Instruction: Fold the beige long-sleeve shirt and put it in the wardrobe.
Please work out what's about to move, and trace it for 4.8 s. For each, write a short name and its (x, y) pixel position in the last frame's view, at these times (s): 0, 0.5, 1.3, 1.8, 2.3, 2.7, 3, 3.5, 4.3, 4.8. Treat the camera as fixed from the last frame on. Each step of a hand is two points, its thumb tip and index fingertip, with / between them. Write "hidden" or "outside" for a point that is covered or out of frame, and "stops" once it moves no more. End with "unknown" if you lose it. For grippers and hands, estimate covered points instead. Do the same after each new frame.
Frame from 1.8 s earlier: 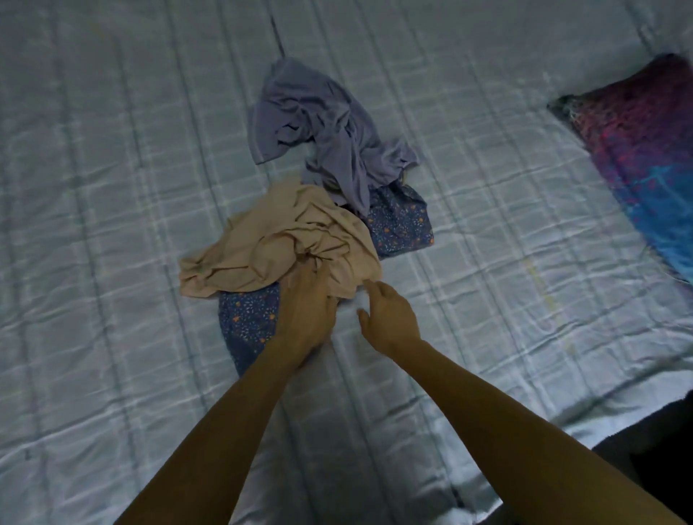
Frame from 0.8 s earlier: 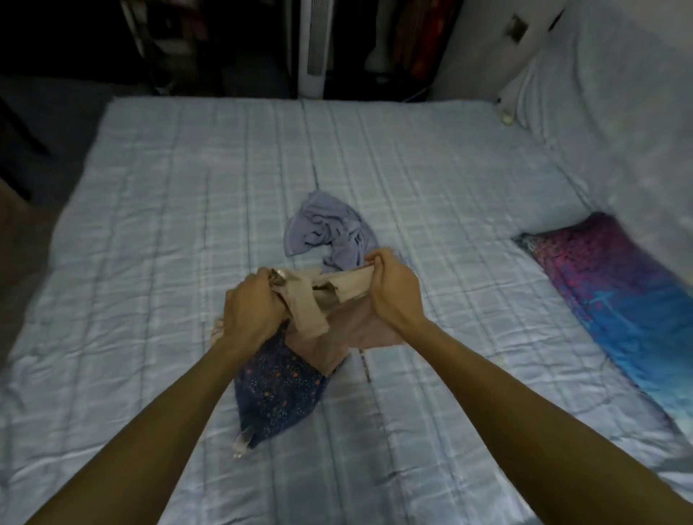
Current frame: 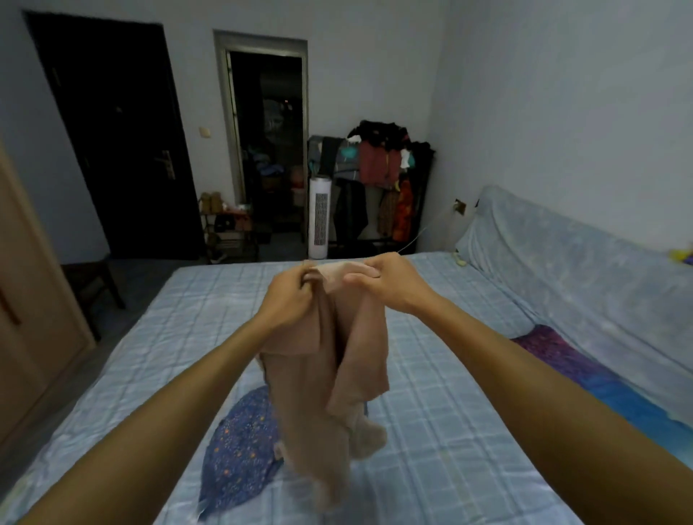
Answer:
beige long-sleeve shirt: (325, 368) (372, 390) (289, 399) (325, 398) (354, 373) (371, 479) outside outside outside (347, 497)
left hand: (307, 277)/(319, 268) (330, 260)/(334, 273) (325, 251)/(318, 255) (269, 282)/(269, 290) (312, 284)/(318, 285) (329, 496)/(318, 493) (341, 471)/(336, 476) outside/(327, 517) (346, 501)/(344, 512) (328, 381)/(330, 384)
right hand: (343, 275)/(351, 286) (395, 278)/(427, 290) (315, 326)/(334, 289) (411, 290)/(399, 287) (432, 283)/(423, 276) (427, 490)/(437, 491) (397, 459)/(397, 470) outside outside (357, 455)/(379, 453)

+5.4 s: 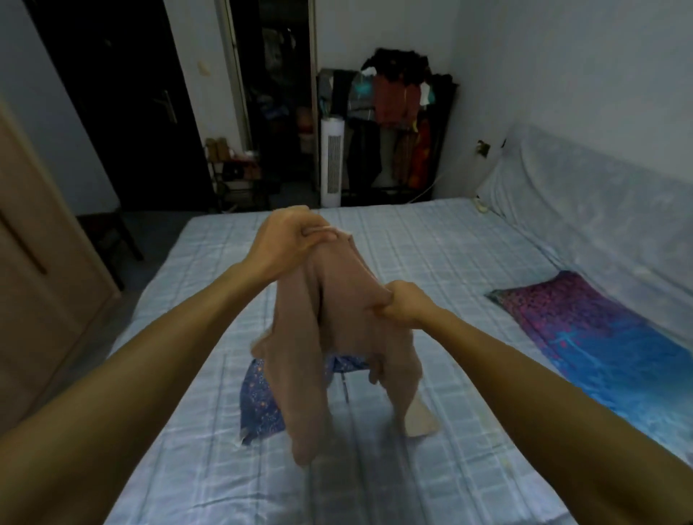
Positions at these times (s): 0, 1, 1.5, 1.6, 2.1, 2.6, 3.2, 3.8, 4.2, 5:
beige long-sleeve shirt: (336, 325) (410, 336) (414, 389) (415, 397) (414, 411) (414, 411) (415, 414) (419, 408) (419, 409) (413, 426)
left hand: (332, 231)/(329, 231) (340, 228)/(345, 227) (381, 315)/(378, 317) (378, 321)/(377, 322) (402, 374)/(400, 360) outside/(418, 501) (416, 524)/outside (463, 504)/(464, 472) (426, 518)/(423, 508) (311, 432)/(295, 435)
right hand: (375, 311)/(380, 311) (481, 221)/(486, 234) (446, 316)/(449, 321) (442, 324)/(443, 330) (430, 356)/(433, 345) (456, 465)/(459, 447) (496, 468)/(497, 465) (571, 453)/(562, 460) (455, 460)/(456, 471) (432, 487)/(429, 478)

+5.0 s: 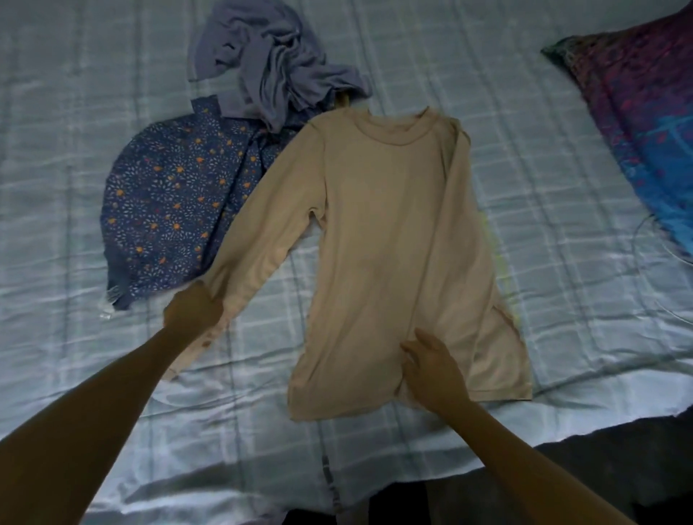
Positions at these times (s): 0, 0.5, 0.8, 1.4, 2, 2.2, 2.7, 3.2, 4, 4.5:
beige long-sleeve shirt: (390, 265) (412, 270) (407, 275) (383, 282) (404, 263) (403, 260) (403, 255) (399, 290) (398, 290) (400, 280)
left hand: (225, 292)/(204, 294) (435, 339)/(423, 338) (334, 337)/(306, 317) (321, 364)/(319, 370) (405, 391)/(408, 380) (395, 426)/(397, 395) (373, 394)/(387, 366) (401, 376)/(389, 378) (415, 377)/(414, 352) (374, 370)/(388, 317)
right hand: (406, 358)/(404, 342) (479, 350)/(473, 353) (491, 350)/(519, 335) (386, 394)/(393, 415) (418, 395)/(415, 367) (426, 393)/(428, 362) (408, 377)/(394, 360) (425, 375)/(422, 371) (416, 375)/(412, 352) (414, 360)/(412, 302)

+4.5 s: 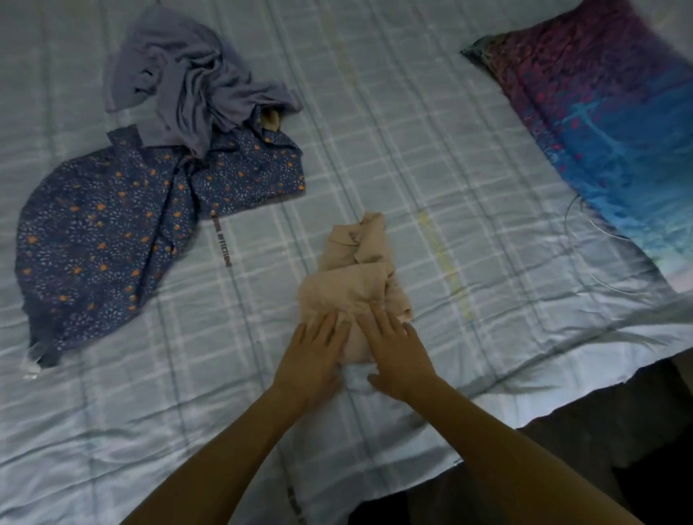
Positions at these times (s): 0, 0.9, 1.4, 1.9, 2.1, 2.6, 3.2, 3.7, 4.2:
beige long-sleeve shirt: (353, 290) (330, 246) (328, 237) (104, 252) hidden hidden hidden hidden hidden
left hand: (332, 388)/(340, 331) (355, 318)/(345, 250) (338, 277)/(339, 236) (135, 343)/(114, 250) unknown
right hand: (372, 371)/(362, 312) (364, 298)/(364, 239) (359, 282)/(349, 234) (228, 296)/(155, 240) unknown

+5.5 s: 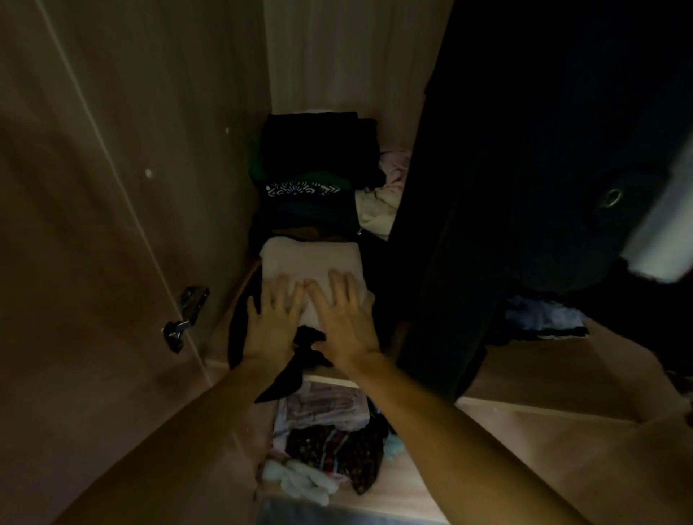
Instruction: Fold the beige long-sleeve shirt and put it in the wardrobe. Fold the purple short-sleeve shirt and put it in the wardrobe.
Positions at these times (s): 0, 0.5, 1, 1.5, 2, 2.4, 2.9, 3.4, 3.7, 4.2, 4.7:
beige long-sleeve shirt: (312, 276) (307, 281) (311, 294) (311, 294) (311, 294) hidden hidden hidden hidden hidden hidden
left hand: (293, 378)/(294, 295) (297, 348)/(289, 297) (358, 490)/(350, 439) outside unknown
right hand: (315, 348)/(310, 282) (319, 336)/(333, 283) (424, 454)/(417, 407) outside unknown

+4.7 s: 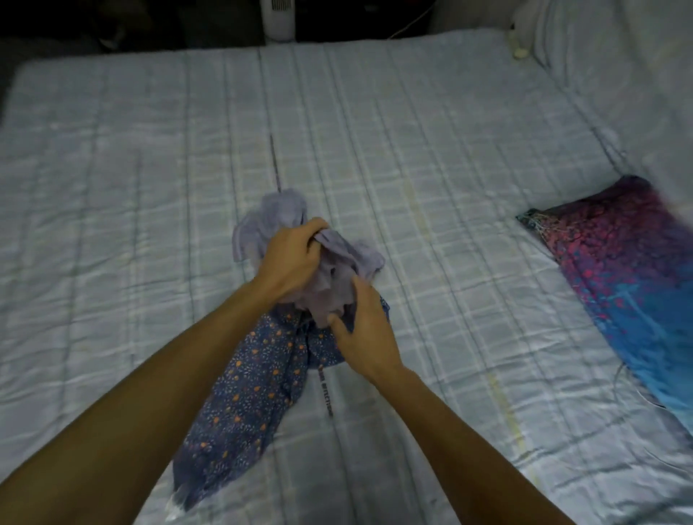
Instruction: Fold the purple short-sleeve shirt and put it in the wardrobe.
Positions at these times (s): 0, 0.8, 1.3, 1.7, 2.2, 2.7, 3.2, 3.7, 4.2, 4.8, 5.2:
purple short-sleeve shirt: (309, 260) (347, 366) outside outside (574, 487) (491, 492) (531, 513) outside outside outside outside

